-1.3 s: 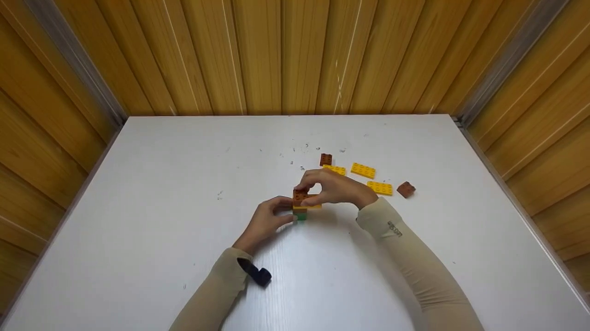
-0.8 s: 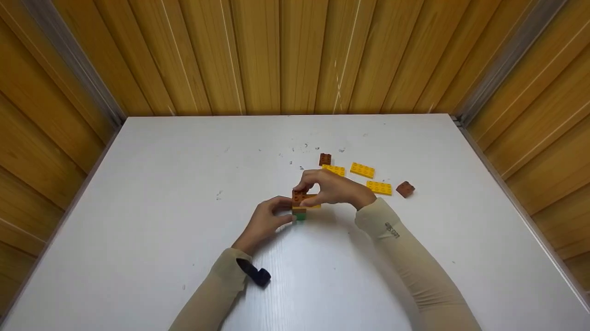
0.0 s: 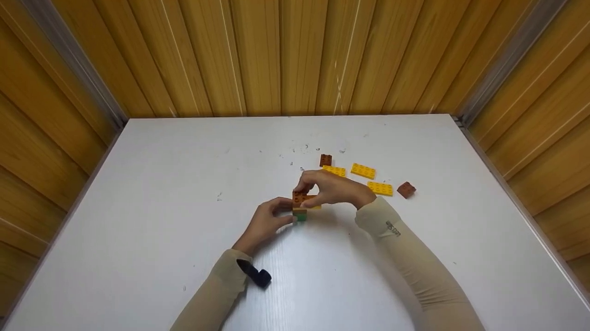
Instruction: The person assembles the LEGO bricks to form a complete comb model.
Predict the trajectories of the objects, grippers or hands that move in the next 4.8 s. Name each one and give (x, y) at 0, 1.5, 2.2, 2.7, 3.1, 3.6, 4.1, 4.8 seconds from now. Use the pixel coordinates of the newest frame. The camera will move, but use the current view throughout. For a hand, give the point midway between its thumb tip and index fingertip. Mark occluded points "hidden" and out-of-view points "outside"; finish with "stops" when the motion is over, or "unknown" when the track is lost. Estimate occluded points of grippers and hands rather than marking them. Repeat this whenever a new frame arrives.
right hand: (304, 204) (316, 188) (336, 174) (352, 170) (357, 170) (363, 170) (364, 172) (363, 176)

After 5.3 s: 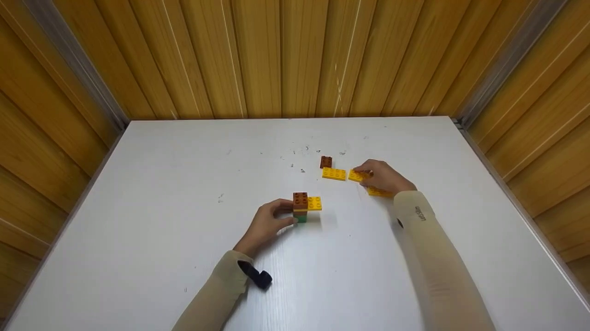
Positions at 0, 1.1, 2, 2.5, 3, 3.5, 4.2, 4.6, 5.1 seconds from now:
yellow 2x4 LEGO plate: (360, 176) (352, 179) (340, 181) (334, 182) (327, 183) (319, 185) (311, 193) stops
right hand: (362, 180) (354, 182) (342, 185) (335, 187) (329, 188) (322, 191) (314, 197) stops

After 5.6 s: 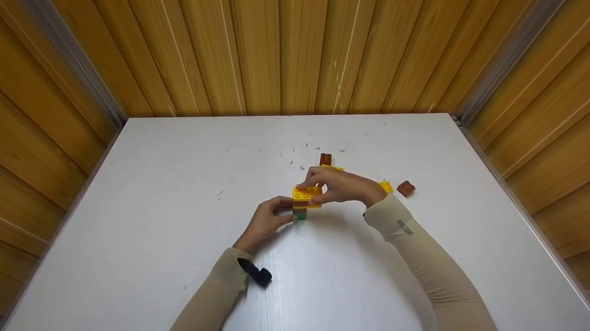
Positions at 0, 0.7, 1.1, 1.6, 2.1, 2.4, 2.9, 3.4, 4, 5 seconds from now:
right hand: (309, 198) (310, 199) (310, 200) (310, 199) (311, 199) (311, 198) (317, 187) (326, 173) (331, 164) (331, 159)

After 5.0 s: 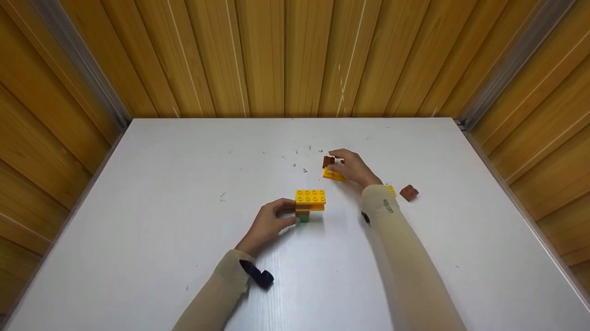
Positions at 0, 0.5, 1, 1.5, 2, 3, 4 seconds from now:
brown square LEGO brick: (328, 162) (329, 162) (326, 164) (323, 168) stops
right hand: (333, 162) (332, 163) (328, 168) (326, 172) (324, 173) (321, 170) (320, 174)

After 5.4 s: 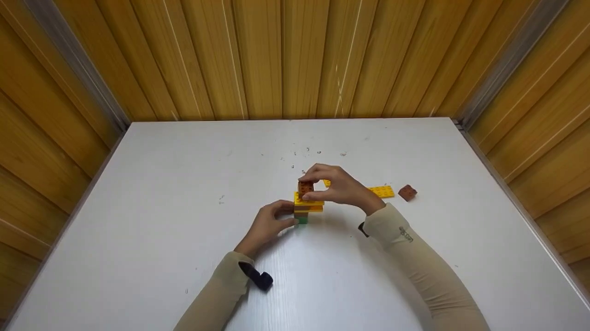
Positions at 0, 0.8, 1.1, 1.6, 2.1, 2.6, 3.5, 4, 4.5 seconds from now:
right hand: (306, 193) (304, 198) (303, 198) (303, 199) (304, 200) (303, 200) (304, 199) (313, 188) (326, 181)

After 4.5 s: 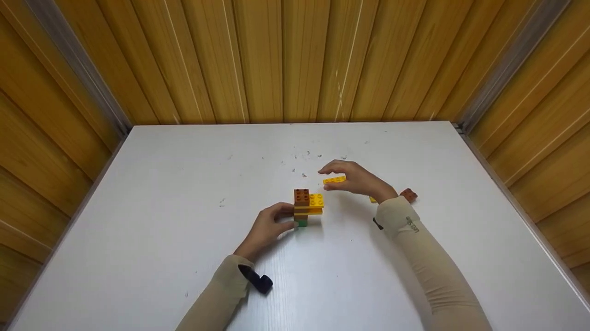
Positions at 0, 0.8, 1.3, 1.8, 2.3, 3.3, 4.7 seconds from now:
right hand: (326, 184) (335, 184) (338, 185) (337, 187) (337, 188) (336, 189) (329, 186)

